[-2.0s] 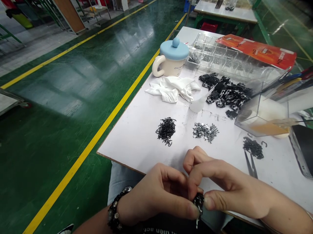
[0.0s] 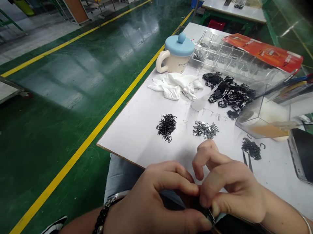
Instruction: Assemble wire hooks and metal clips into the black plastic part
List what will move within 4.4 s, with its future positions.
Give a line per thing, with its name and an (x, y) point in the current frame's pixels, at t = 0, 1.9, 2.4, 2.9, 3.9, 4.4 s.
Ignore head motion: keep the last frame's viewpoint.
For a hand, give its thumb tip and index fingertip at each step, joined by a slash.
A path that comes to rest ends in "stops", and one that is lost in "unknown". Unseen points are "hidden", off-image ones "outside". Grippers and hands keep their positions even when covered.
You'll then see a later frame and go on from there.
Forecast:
black plastic part with metal clips: (207, 215) (188, 179) (187, 168) (195, 166) (188, 165) (192, 168)
left hand: (210, 232)/(209, 211) (187, 179)/(193, 164) (196, 173)/(185, 155) (200, 172)/(196, 156) (192, 169)/(188, 156) (196, 174)/(193, 159)

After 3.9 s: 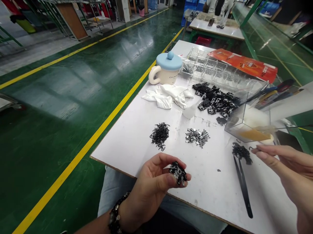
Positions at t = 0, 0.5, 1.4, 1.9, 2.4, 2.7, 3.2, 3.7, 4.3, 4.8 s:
black plastic part with metal clips: (178, 173) (180, 177) (184, 173) (187, 170) (188, 170) (189, 170) (191, 171) (192, 172) (192, 168) (194, 173)
left hand: (180, 177)/(178, 165) (184, 181)/(182, 167) (185, 174)/(185, 164) (186, 169)/(188, 165) (187, 170)/(190, 164) (188, 169)/(189, 162) (190, 171)/(191, 164) (193, 172)/(193, 163) (190, 166)/(195, 164) (190, 170)/(191, 159)
right hand: (258, 155)/(264, 146) (211, 180)/(216, 182) (194, 178)/(196, 182) (195, 174)/(198, 174) (197, 172)/(196, 174) (198, 171)/(197, 174) (205, 172)/(200, 174) (206, 173)/(202, 181) (209, 175)/(200, 172) (201, 179)/(198, 158)

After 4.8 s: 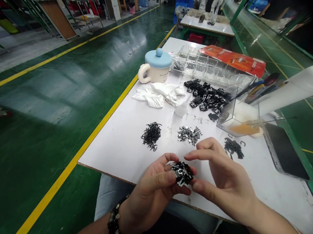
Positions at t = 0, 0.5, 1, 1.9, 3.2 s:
black plastic part with metal clips: (182, 174) (190, 180) (194, 177) (192, 171) (181, 172)
left hand: (178, 171)/(180, 159) (175, 191)/(178, 156) (175, 178)/(194, 174) (180, 179)/(191, 173) (179, 173)/(186, 172)
right hand: (189, 180)/(186, 157) (197, 184)/(191, 166) (194, 185)/(191, 167) (193, 176)/(187, 165) (198, 171)/(187, 172)

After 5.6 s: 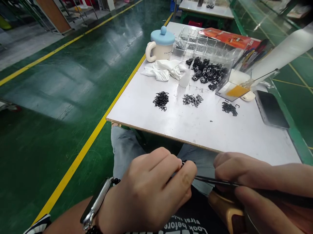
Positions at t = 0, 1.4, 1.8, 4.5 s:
black plastic part with metal clips: (183, 163) (187, 149) stops
black tweezers: (235, 187) (208, 187) hidden (212, 124)
left hand: (187, 176)/(193, 168) (188, 148)/(187, 149) (186, 148)/(183, 143) (191, 152)/(188, 151)
right hand: (231, 193)/(230, 185) (203, 186)/(202, 188) unknown

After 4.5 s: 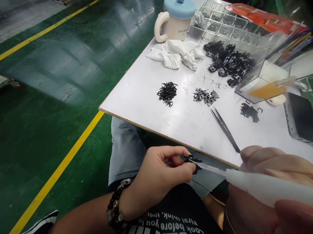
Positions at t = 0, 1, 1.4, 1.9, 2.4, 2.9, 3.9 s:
black plastic part with metal clips: (192, 162) (194, 160) (195, 160) (195, 158) (191, 154) (180, 148) (194, 150)
translucent white glue bottle: hidden hidden hidden hidden hidden (211, 64) (204, 69)
left hand: (199, 167)/(194, 163) (199, 162)/(196, 157) (200, 162)/(198, 155) (200, 158)/(198, 154) (195, 153)/(194, 150) (185, 147)/(178, 138) (202, 151)/(196, 144)

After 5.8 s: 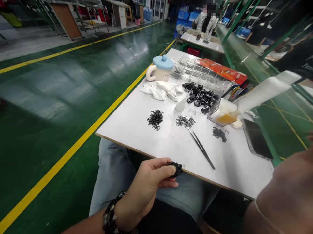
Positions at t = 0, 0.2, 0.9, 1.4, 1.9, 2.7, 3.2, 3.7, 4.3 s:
black plastic part with metal clips: (175, 169) (174, 172) (176, 178) (175, 178) (175, 174) (50, 16) hidden hidden outside
thin dark metal rod: hidden hidden (218, 173) (208, 168) hidden hidden hidden hidden hidden
left hand: (177, 168)/(174, 163) (177, 169)/(176, 166) (182, 177)/(179, 174) (182, 177)/(178, 173) (180, 173)/(177, 166) unknown

